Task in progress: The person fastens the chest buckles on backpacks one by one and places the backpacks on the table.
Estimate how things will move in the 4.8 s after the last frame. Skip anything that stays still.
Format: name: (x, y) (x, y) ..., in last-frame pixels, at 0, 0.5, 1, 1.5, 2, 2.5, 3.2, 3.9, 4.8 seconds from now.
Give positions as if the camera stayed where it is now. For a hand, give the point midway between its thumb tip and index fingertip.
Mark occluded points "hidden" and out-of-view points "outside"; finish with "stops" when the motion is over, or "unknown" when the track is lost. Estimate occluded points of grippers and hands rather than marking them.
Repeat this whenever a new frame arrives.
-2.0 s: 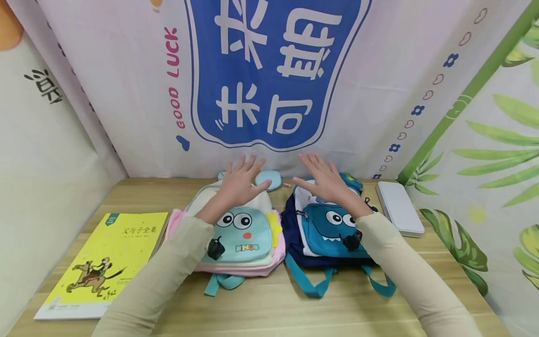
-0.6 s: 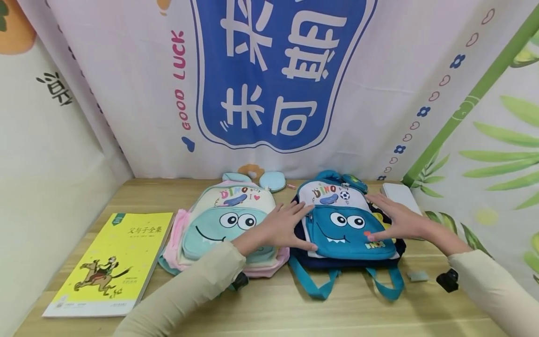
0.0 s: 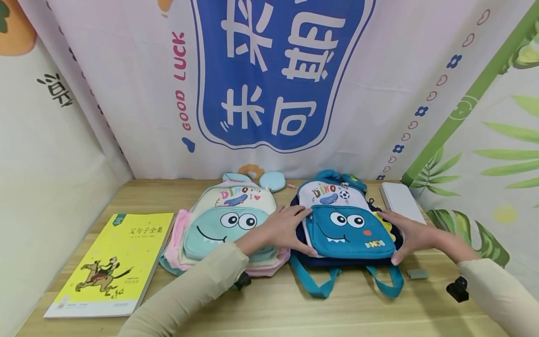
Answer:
navy and teal dinosaur backpack: (344, 225) (343, 225) (342, 223) (343, 222) (343, 219) (343, 216) (347, 214) (348, 211) (348, 209)
left hand: (306, 229) (305, 231) (306, 233) (305, 233) (306, 234) (307, 234) (312, 238) (314, 240) (322, 240)
right hand: (375, 234) (376, 234) (376, 234) (377, 231) (380, 217) (379, 201) (374, 190) (365, 186) (347, 175)

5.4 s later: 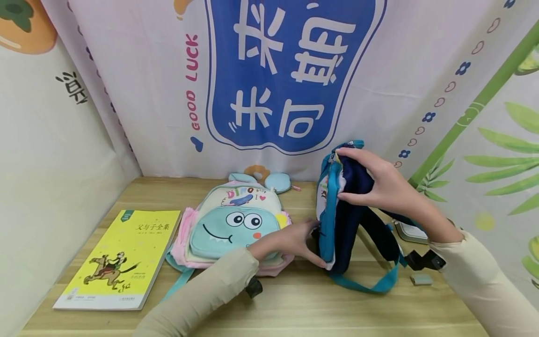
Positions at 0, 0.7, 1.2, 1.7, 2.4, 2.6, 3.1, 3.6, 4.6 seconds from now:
navy and teal dinosaur backpack: (345, 208) (336, 209) (331, 207) (328, 207) (316, 206) (314, 206) stops
left hand: (317, 240) (315, 175) (324, 163) (323, 169) (303, 167) (299, 166) (292, 164) (291, 164) (285, 173)
right hand: (332, 174) (323, 171) (323, 171) (326, 174) (341, 183) (350, 184) (373, 180) (366, 188) (336, 220)

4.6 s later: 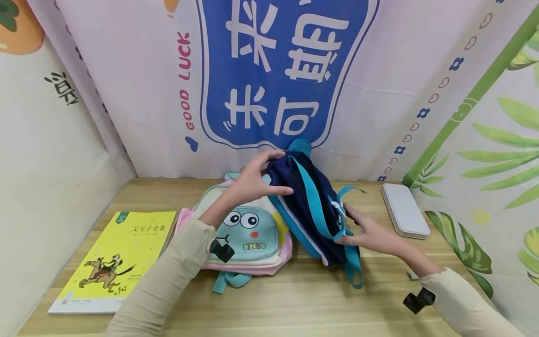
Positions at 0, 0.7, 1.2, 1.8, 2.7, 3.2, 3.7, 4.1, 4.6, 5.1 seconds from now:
navy and teal dinosaur backpack: (308, 207) (317, 214) (326, 218) (337, 221) stops
left hand: (281, 171) (283, 196) (286, 212) (297, 226) (304, 234) (302, 239) (301, 240) (300, 236) (326, 226) (342, 224)
right hand: (332, 218) (327, 233) (333, 240) (346, 242) (346, 241) (346, 241) (345, 243) (346, 242) (346, 238) (345, 229)

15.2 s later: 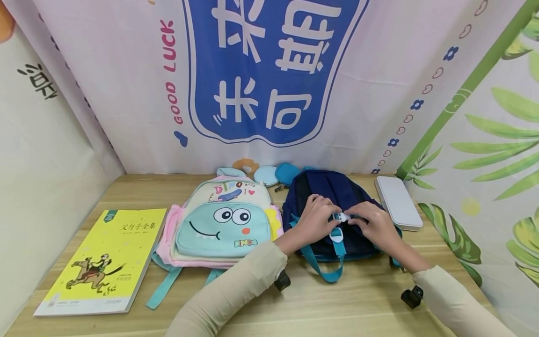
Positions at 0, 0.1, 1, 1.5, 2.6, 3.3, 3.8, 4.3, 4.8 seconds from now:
left hand: (334, 217) (334, 217) (335, 220) (334, 222) (324, 212) (268, 200) (222, 206) (188, 217) (175, 223)
right hand: (341, 218) (340, 218) (340, 219) (338, 222) (325, 215) (294, 211) (277, 214) (267, 230) (269, 239)

